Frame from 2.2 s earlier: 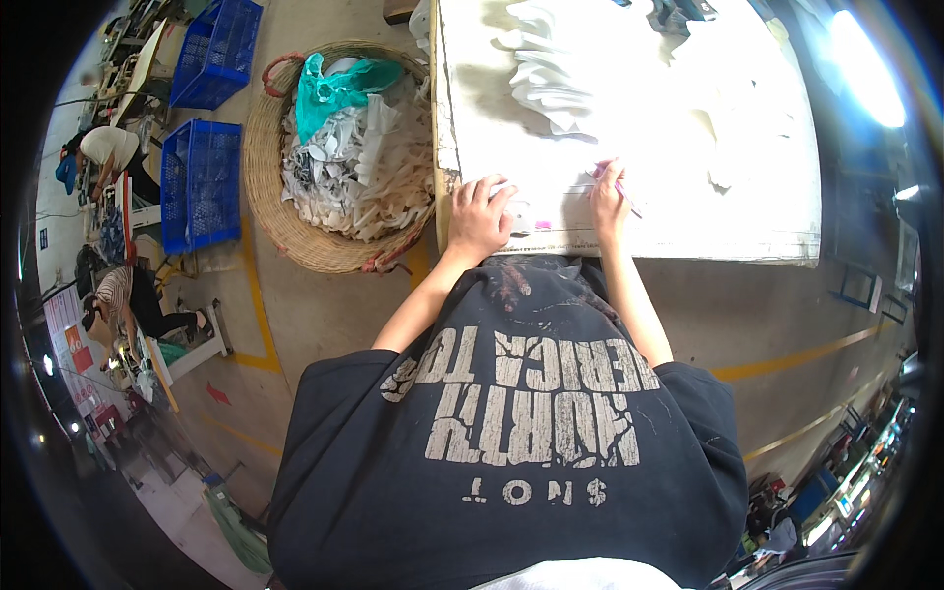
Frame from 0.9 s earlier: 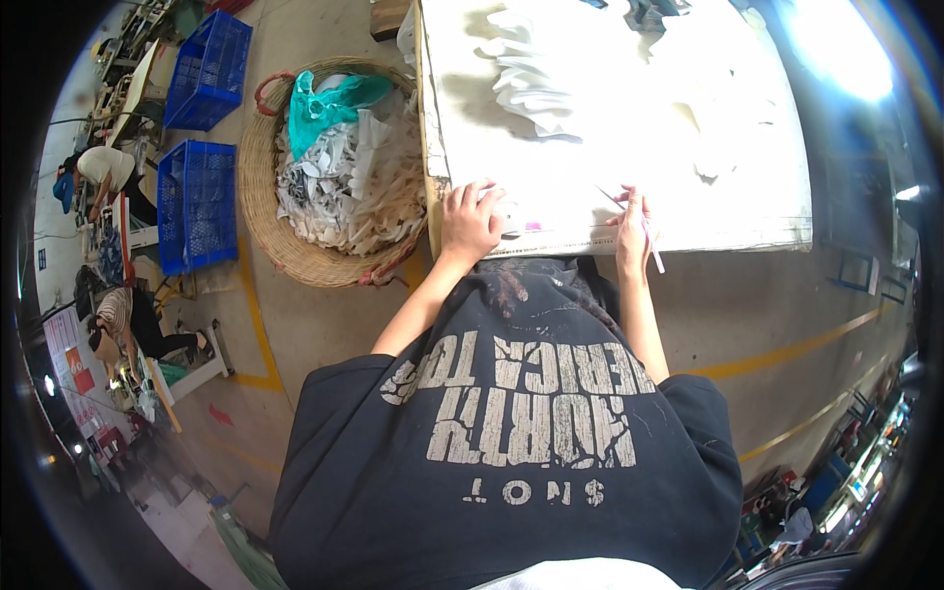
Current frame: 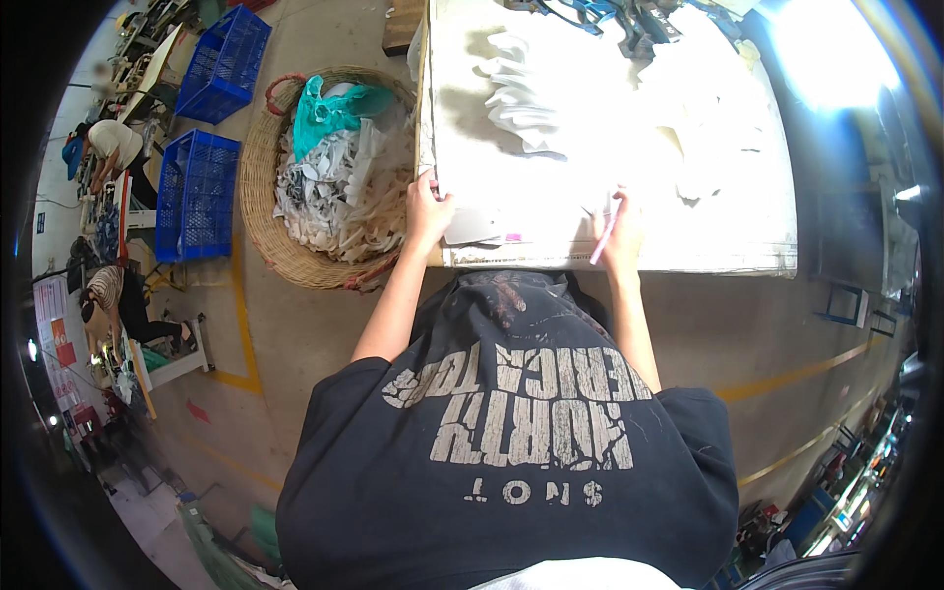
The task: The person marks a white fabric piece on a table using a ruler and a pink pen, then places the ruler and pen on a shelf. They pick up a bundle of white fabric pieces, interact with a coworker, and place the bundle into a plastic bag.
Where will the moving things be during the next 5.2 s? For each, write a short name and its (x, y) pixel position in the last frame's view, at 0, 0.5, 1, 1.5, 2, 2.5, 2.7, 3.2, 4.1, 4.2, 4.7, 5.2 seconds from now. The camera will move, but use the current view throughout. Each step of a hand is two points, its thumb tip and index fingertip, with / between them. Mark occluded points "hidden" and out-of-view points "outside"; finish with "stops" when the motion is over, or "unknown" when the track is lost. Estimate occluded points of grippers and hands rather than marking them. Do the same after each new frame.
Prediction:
pink pen: (605, 236) (638, 241) (660, 246) (652, 252) (642, 229) (642, 224) (643, 217) (603, 190) (610, 184) (607, 183) (605, 180) (622, 223)
long white paper sheet with handwriting: (509, 211) (516, 198) (554, 200) (526, 199) (524, 181) (506, 178) (506, 175) (524, 180) (522, 187) (522, 188) (520, 188) (533, 172)
left hand: (450, 195)/(432, 171) (444, 184)/(430, 169) (506, 211)/(504, 187) (474, 196)/(433, 178) (479, 188)/(424, 170) (429, 181)/(414, 174) (425, 177)/(416, 173) (455, 185)/(435, 174) (452, 185)/(439, 171) (451, 184)/(437, 172) (454, 187)/(438, 174) (458, 182)/(451, 164)
right hand: (602, 211)/(617, 196) (631, 220)/(651, 207) (649, 227)/(675, 210) (642, 231)/(658, 210) (640, 215)/(656, 196) (640, 208)/(654, 189) (641, 199)/(650, 185) (597, 181)/(608, 168) (592, 185)/(601, 171) (588, 185)/(599, 170) (589, 184)/(603, 168) (615, 197)/(625, 186)

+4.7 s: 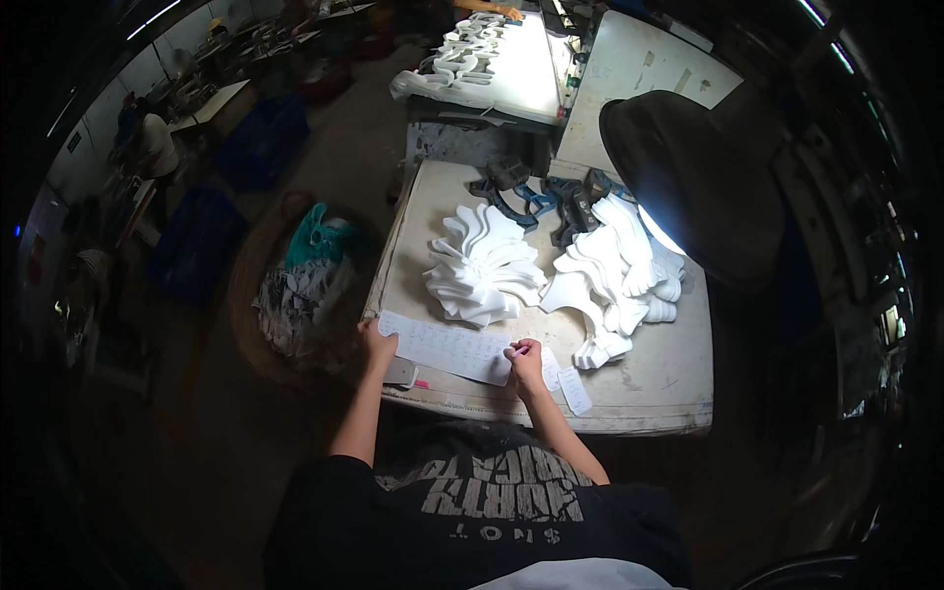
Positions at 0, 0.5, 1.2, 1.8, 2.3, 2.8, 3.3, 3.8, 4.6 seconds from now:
pink pen: (518, 351) (519, 387) (439, 413) (397, 474) (306, 445) (214, 406) (185, 343) (179, 271) (246, 155)
long white paper sheet with handwriting: (445, 348) (452, 335) (378, 300) (351, 385) (240, 401) (175, 431) (155, 379) (153, 279) (221, 150)
left hand: (395, 335)/(385, 321) (395, 331)/(393, 315) (381, 326)/(390, 307) (362, 434)/(365, 423) (256, 426)/(257, 420) (171, 431)/(172, 426) (150, 372)/(150, 365) (147, 287)/(148, 286) (217, 157)/(219, 156)
right hand: (503, 353)/(518, 341) (517, 365)/(525, 355) (428, 367)/(435, 363) (382, 432)/(379, 416) (268, 420)/(273, 410) (179, 408)/(187, 416) (156, 338)/(155, 353) (153, 259)/(153, 274) (233, 141)/(222, 147)

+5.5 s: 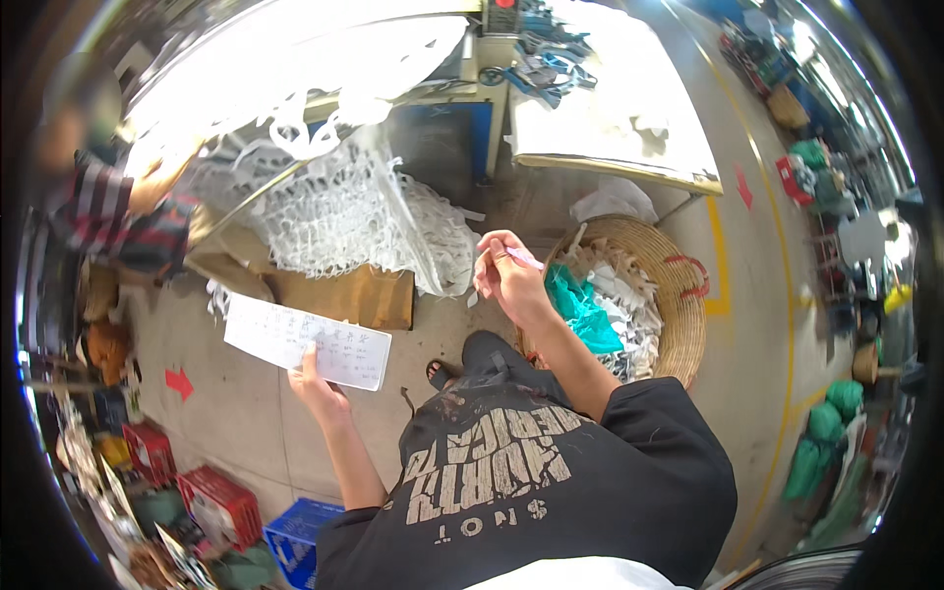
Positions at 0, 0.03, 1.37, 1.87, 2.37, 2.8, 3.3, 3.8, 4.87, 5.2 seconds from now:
pink pen: (522, 258) (525, 254) (654, 162) (677, 161) (679, 111) hidden hidden hidden hidden hidden
long white paper sheet with handwriting: (307, 342) (307, 327) (404, 103) (450, 63) (455, 16) outside outside outside stops
left hand: (313, 357)/(306, 345) (312, 337)/(305, 325) (403, 127)/(400, 125) (442, 82)/(437, 84) (416, 24)/(417, 30) outside outside outside outside (501, 145)/(496, 129)
right hand: (492, 245)/(481, 251) (501, 239)/(491, 244) (658, 158)/(662, 159) (687, 167)/(684, 154) (705, 44)/(700, 38) outside outside outside outside (505, 113)/(481, 135)

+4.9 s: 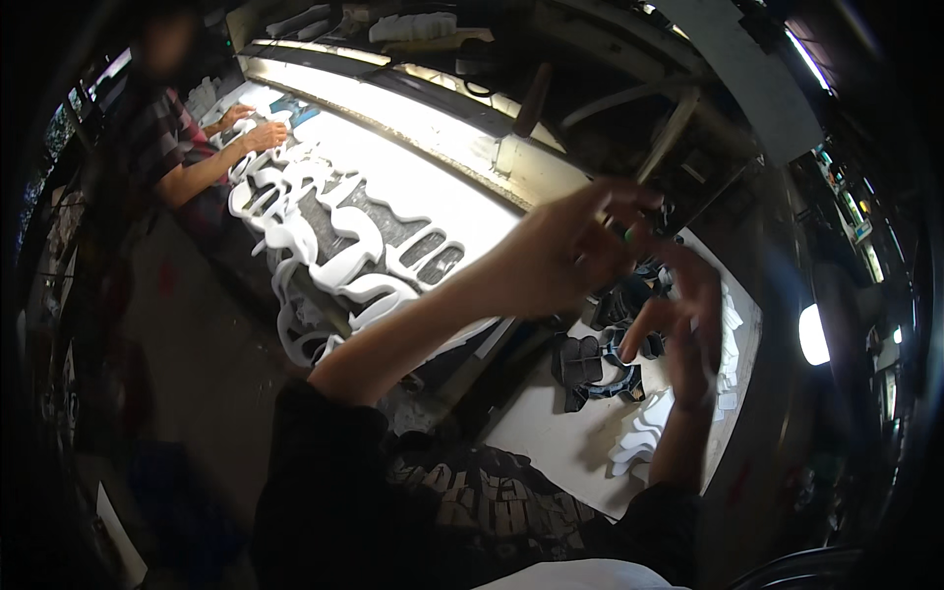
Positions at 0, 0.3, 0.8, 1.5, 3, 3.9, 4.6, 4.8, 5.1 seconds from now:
left hand: (622, 257)/(640, 216) (420, 458)/(431, 440) (245, 491)/(241, 473) (162, 432)/(158, 422) (133, 211)/(136, 209) (185, 119)/(194, 121) (198, 120)/(205, 122) stops
right hand: (685, 311)/(665, 244) (425, 456)/(402, 442) (216, 470)/(227, 488) (137, 419)/(145, 434) (178, 192)/(176, 190) (204, 133)/(211, 133) stops

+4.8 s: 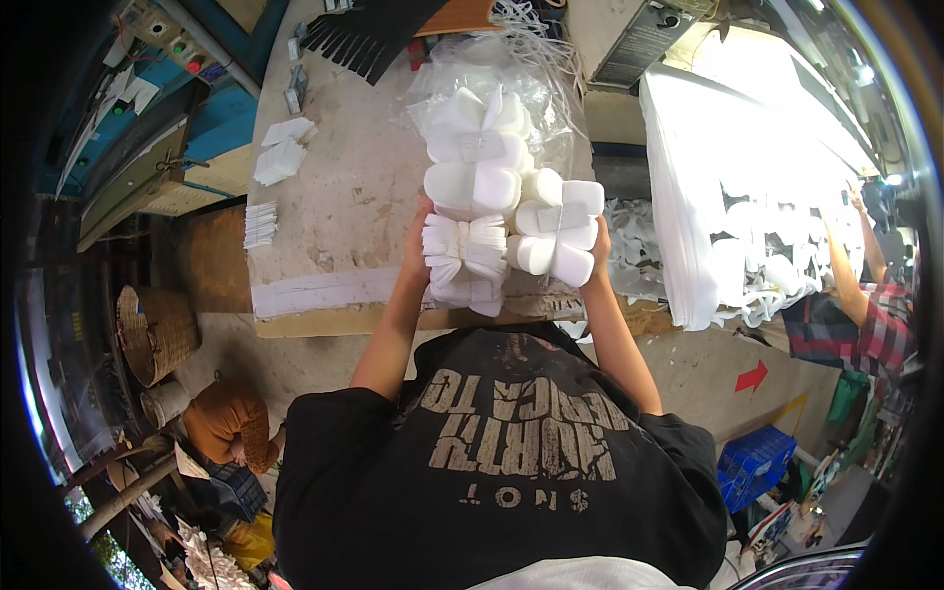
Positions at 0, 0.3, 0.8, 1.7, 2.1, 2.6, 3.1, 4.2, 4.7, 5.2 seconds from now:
tied bundles of white fabric pieces: (504, 209) (501, 212) (494, 209) (457, 248) (513, 268) (637, 389) (703, 453) (812, 438) (836, 415) (857, 374)
left hand: (420, 203)/(444, 189) (422, 211)/(439, 193) (415, 225)/(430, 210) (375, 277)/(379, 253) (407, 288)/(423, 257) (535, 367)/(551, 333) (652, 401)/(667, 400) (815, 419)/(818, 407) (833, 405)/(834, 391) (856, 366)/(853, 353)
right hand: (595, 211)/(576, 198) (595, 216)/(578, 191) (601, 214)/(587, 185) (585, 233)/(569, 194) (636, 271)/(618, 225) (707, 398)/(703, 356) (719, 483)/(725, 459) (795, 466)/(798, 455) (826, 432)/(828, 421) (849, 391)/(849, 379)

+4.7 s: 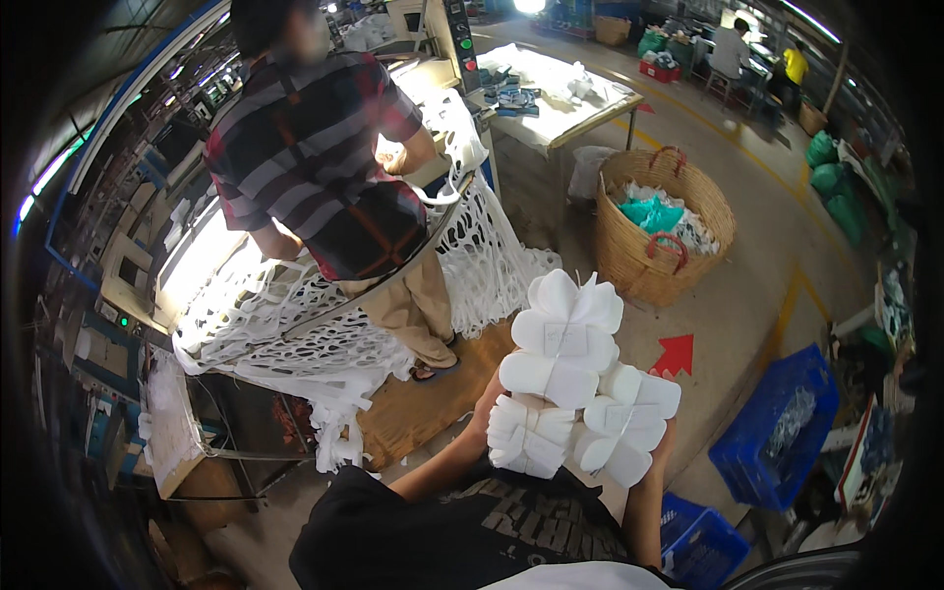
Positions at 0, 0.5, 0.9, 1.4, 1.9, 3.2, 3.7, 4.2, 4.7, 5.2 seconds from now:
tied bundles of white fabric pieces: (575, 383) (612, 256) (615, 203) (624, 171) (619, 160) (622, 162) (618, 167) (619, 161) stops
left hand: (513, 387)/(527, 355) (571, 248)/(566, 239) (571, 217)/(572, 208) (584, 201)/(588, 199) (583, 191)/(592, 186) (600, 193)/(593, 190) (600, 203)/(590, 201) (596, 195)/(588, 192) (592, 201)/(587, 196) (598, 177)/(593, 173)
right hand: (666, 402)/(662, 374) (690, 264)/(678, 249) (680, 196)/(669, 185) (679, 147)/(663, 142) (666, 137)/(649, 133) (668, 138)/(653, 134) (667, 139)/(651, 137) (666, 137)/(651, 134) (669, 137)/(653, 133) (664, 146)/(649, 141)

